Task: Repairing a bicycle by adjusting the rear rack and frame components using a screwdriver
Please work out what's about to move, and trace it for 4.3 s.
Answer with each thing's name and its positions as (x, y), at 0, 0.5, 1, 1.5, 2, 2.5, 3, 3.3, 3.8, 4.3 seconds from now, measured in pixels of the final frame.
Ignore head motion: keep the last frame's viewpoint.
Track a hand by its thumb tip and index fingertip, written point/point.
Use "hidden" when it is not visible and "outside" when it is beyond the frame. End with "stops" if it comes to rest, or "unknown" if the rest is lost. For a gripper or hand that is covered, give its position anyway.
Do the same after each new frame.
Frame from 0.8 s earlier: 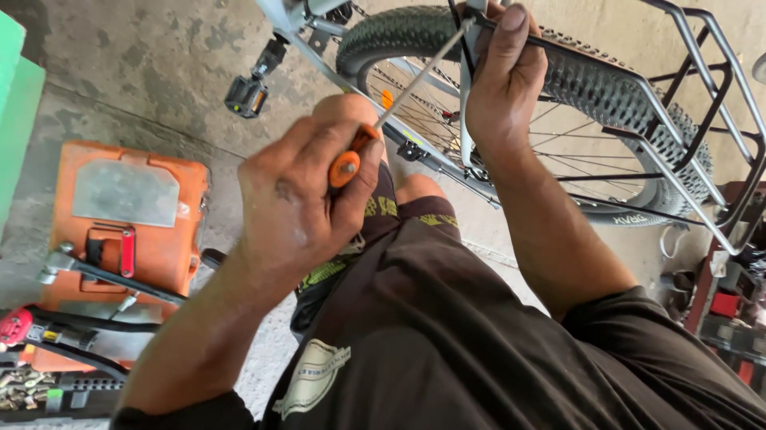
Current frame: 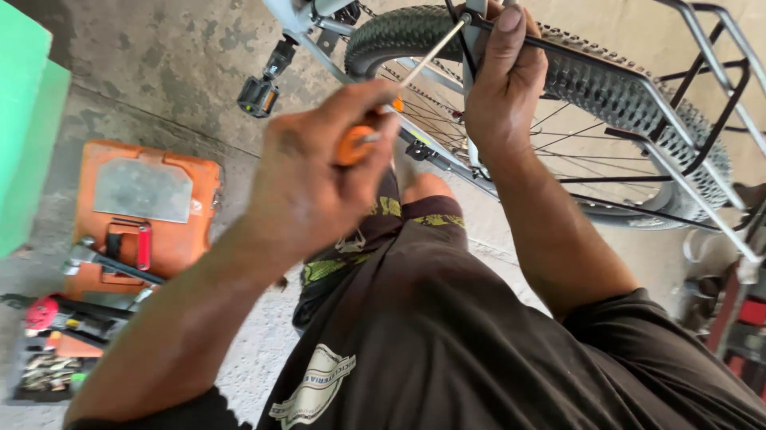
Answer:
orange T-handle hex screwdriver: (389, 102) (374, 89) (369, 97) (329, 113) (346, 115) (329, 116) (320, 118) (342, 116) (328, 113) (328, 114)
left hand: (395, 125)/(399, 93) (354, 126)/(378, 66) (347, 114)/(373, 69) (299, 156)/(285, 131) (319, 166)/(337, 141) (287, 147)/(291, 150) (268, 139)/(263, 116) (330, 152)/(347, 146) (315, 153)/(312, 114) (310, 150)/(309, 117)
right hand: (509, 16)/(464, 35) (511, 19)/(464, 12) (409, 44)/(358, 57) (382, 43)/(351, 71) (396, 42)/(358, 67) (397, 45)/(359, 61) (382, 49)/(351, 62) (390, 42)/(355, 54) (389, 40)/(356, 51) (388, 38)/(356, 48)

